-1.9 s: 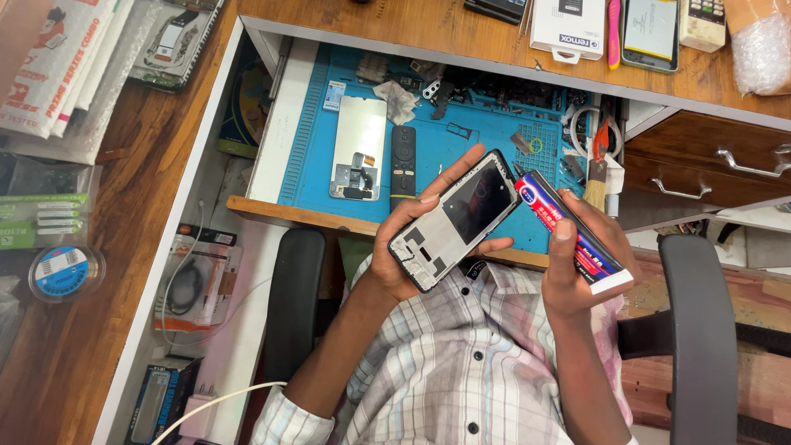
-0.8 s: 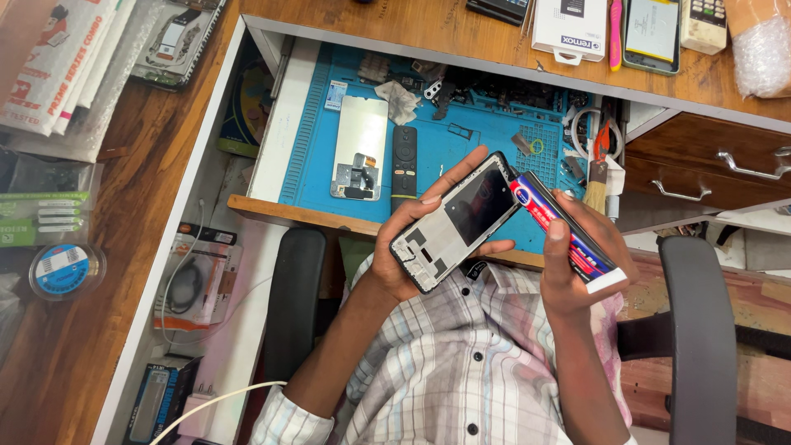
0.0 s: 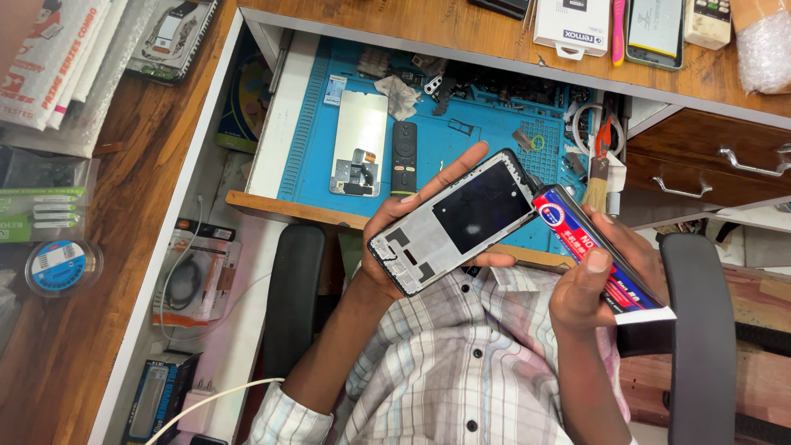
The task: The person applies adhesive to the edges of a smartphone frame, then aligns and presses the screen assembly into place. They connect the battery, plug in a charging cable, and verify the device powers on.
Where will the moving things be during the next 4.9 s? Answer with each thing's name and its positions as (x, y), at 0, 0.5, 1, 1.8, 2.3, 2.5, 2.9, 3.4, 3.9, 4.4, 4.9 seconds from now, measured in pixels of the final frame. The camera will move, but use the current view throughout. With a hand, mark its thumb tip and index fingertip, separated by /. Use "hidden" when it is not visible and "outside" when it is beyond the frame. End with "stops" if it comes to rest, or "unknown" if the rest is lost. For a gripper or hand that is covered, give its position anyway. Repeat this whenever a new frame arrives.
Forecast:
smartphone frame: (455, 222) (456, 225) (443, 209) (373, 162) (386, 163) (391, 164) (398, 170) stops
red and blue adhesive tube: (598, 255) (587, 254) (638, 207) (444, 192) (476, 203) (477, 207) (467, 217) (466, 219) stops
left hand: (409, 196)/(482, 151) (416, 202)/(487, 155) (451, 221)/(443, 140) (465, 220)/(445, 168) (481, 221)/(461, 175) (480, 221)/(461, 176) (479, 223)/(463, 181) (481, 224)/(466, 181) unknown
right hand: (598, 248)/(609, 220) (583, 243)/(594, 216) (711, 213)/(646, 186) (463, 195)/(470, 176) (510, 185)/(505, 165) (506, 196)/(510, 163) (503, 189)/(507, 163) (503, 190)/(505, 165) (504, 191)/(504, 167) stops

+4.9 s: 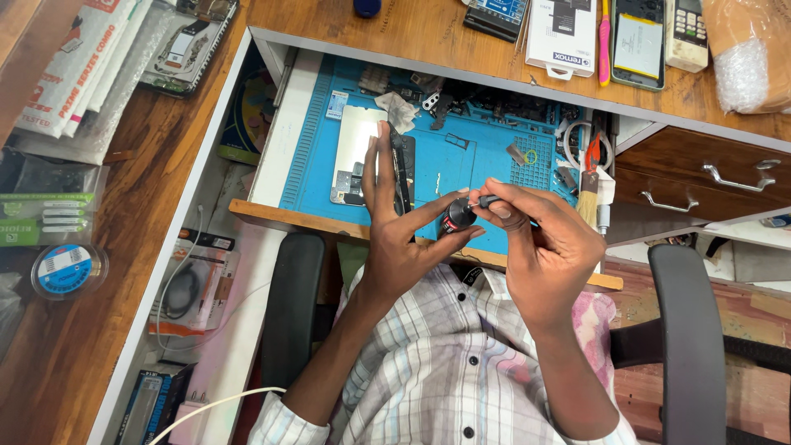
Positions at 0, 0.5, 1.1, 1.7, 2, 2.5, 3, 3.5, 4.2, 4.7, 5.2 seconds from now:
smartphone frame: (400, 180) (400, 181) (434, 172) (439, 172) (306, 151) (272, 165) (269, 164) (284, 167) (358, 184) (351, 181) (357, 183)
red and blue adhesive tube: (457, 216) (457, 219) (476, 223) (545, 214) (478, 164) stops
small black tube cap: (488, 200) (487, 201) (491, 210) (556, 166) (479, 141) stops
phone screen assembly: (355, 155) (355, 155) (355, 155) (355, 155) (355, 155) (328, 156) (326, 149) (452, 138) (466, 174) (414, 199) (385, 208)
left hand: (477, 233)/(460, 191) (477, 235)/(461, 193) (498, 232)/(490, 185) (472, 160)/(425, 98) (250, 142)/(231, 100) (212, 156)/(205, 112) (215, 152)/(196, 111) (220, 162)/(205, 113) (353, 195)/(300, 104) (342, 187)/(297, 107) (361, 194)/(311, 108)
right hand: (497, 198)/(496, 180) (496, 200)/(493, 180) (495, 227)/(500, 184) (538, 216)/(566, 213) (468, 200)/(506, 169) (356, 140)/(361, 89) (354, 151)/(362, 82) (514, 113)/(476, 98) (528, 186)/(572, 131) (478, 220)/(535, 143) (452, 230)/(501, 148)

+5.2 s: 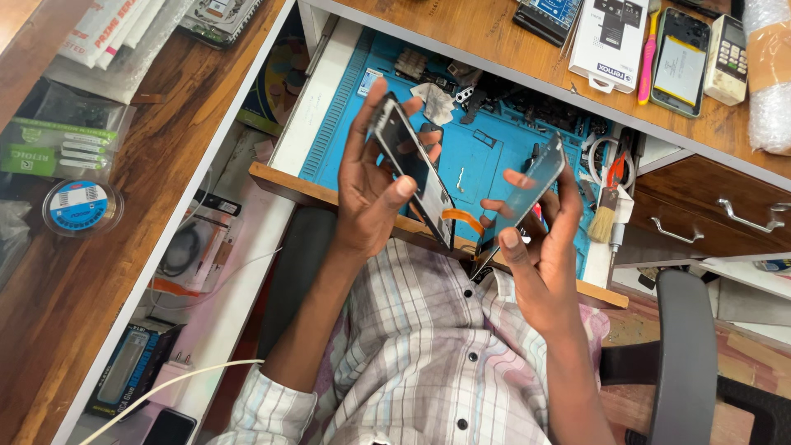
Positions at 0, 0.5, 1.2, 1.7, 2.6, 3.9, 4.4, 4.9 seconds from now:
smartphone frame: (413, 171) (440, 183) (446, 190) (449, 193) (443, 191) stops
phone screen assembly: (519, 204) (488, 190) (494, 193) (492, 193) (479, 192) (476, 189) (469, 189) (464, 190)
left hand: (418, 183)/(378, 87) (448, 194)/(419, 104) (451, 197)/(425, 108) (452, 199)/(429, 113) (449, 191)/(423, 113) stops
right hand: (502, 234)/(559, 160) (474, 220)/(519, 126) (473, 216)/(506, 123) (465, 217)/(504, 123) (456, 209)/(502, 115) (456, 210)/(490, 122) (449, 217)/(477, 128) (443, 225)/(474, 137)

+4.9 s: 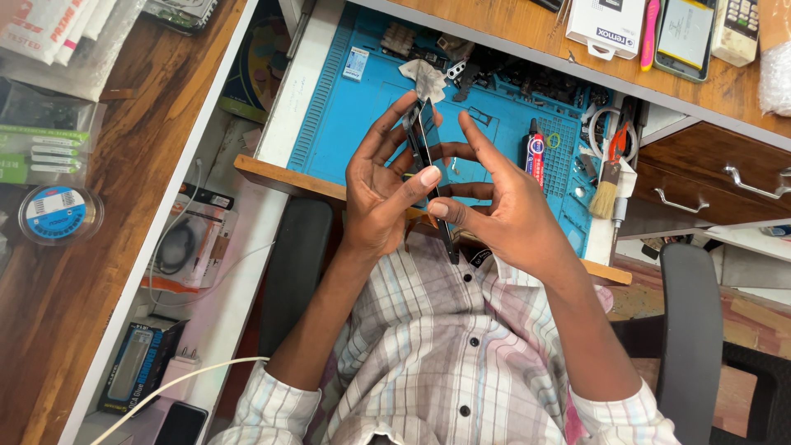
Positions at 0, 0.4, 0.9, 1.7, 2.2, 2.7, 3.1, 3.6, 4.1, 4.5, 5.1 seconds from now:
smartphone frame: (430, 180) (432, 181) (434, 184) (440, 162) (434, 158) (431, 160) (428, 165) (405, 175) (391, 176) (387, 173) (382, 180)
phone screen assembly: (435, 177) (435, 181) (437, 184) (440, 162) (434, 158) (431, 160) (428, 165) hidden hidden hidden hidden
left hand: (434, 173)/(410, 97) (437, 181)/(414, 100) (439, 190)/(421, 108) (405, 150)/(402, 129) (395, 148)/(388, 128) (394, 150)/(384, 129) (394, 151)/(381, 136) (352, 164)/(370, 119) (339, 159)/(400, 115) (336, 160)/(382, 113) (341, 167)/(370, 124)
right hand: (432, 211)/(463, 115) (432, 223)/(466, 118) (426, 231)/(439, 145) (466, 220)/(533, 118) (486, 194)/(495, 205) (483, 193)/(485, 191) (477, 197)/(480, 197) (452, 223)/(453, 208) (429, 244)/(442, 216) (433, 239)/(443, 219) (434, 239)/(438, 221)

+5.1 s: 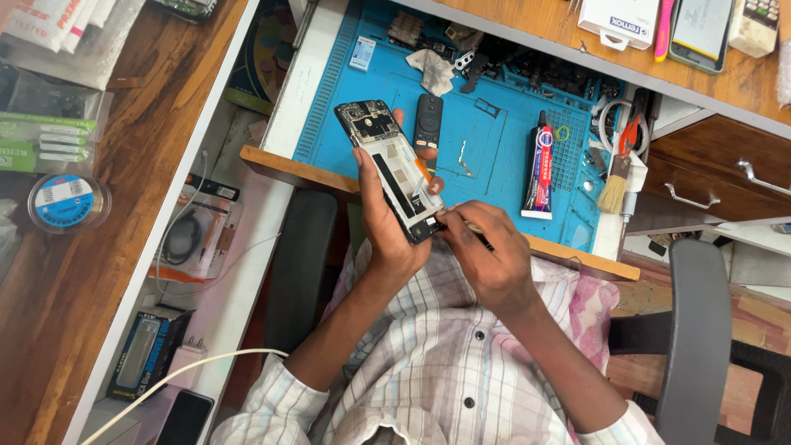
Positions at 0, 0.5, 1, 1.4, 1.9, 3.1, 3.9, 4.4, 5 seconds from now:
smartphone frame: (393, 171) (446, 175) (466, 182) (471, 183) (468, 184) (464, 186) (445, 173) (456, 174) (475, 187)
left hand: (352, 157)/(381, 113) (406, 158)/(445, 113) (472, 193)/(459, 135) (474, 189)/(461, 132) (481, 195)/(465, 137) (472, 203)/(459, 133) (456, 175)/(442, 132) (443, 174)/(454, 136) (476, 191)/(481, 159)
right hand: (445, 231)/(449, 213) (452, 207)/(470, 190) (481, 177)/(511, 151) (486, 168)/(502, 147) (484, 175)/(492, 156) (506, 171)/(528, 110) (454, 240)/(484, 127) (457, 209)/(484, 129) (484, 183)/(502, 137)

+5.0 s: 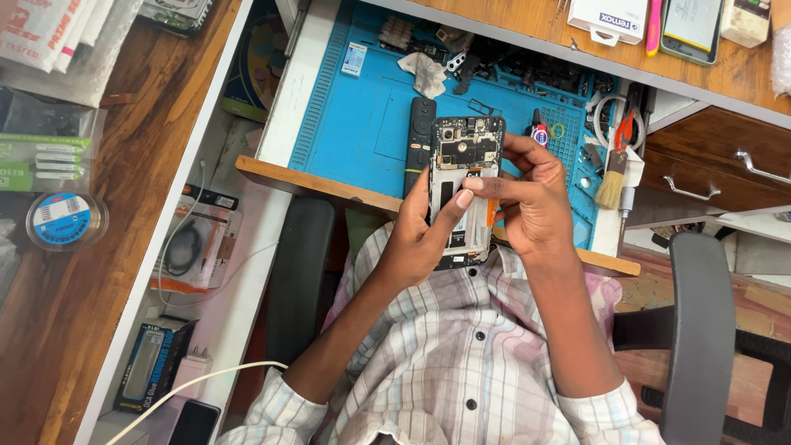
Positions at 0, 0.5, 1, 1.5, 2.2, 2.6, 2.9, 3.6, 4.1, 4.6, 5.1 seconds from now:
smartphone frame: (463, 190) (439, 179) (438, 178) (425, 176) (431, 180) (419, 178) (423, 182) (405, 178) (407, 176) (411, 178) (446, 166)
left hand: (465, 195)/(469, 163) (446, 176)/(440, 149) (445, 179)/(436, 151) (433, 174)/(424, 153) (442, 185)/(434, 158) (408, 181)/(415, 152) (377, 193)/(420, 153) (355, 187)/(396, 140) (381, 173)/(399, 122) (413, 175)/(407, 121) (440, 202)/(419, 132)
right hand: (473, 186)/(489, 140) (462, 203)/(486, 159) (467, 199)/(476, 196) (481, 195)/(488, 170) (461, 218)/(458, 206) (429, 226)/(430, 197) (415, 232)/(420, 211) (414, 231)/(408, 201) (445, 220)/(470, 181) (451, 215)/(474, 180) (486, 208)/(513, 171)

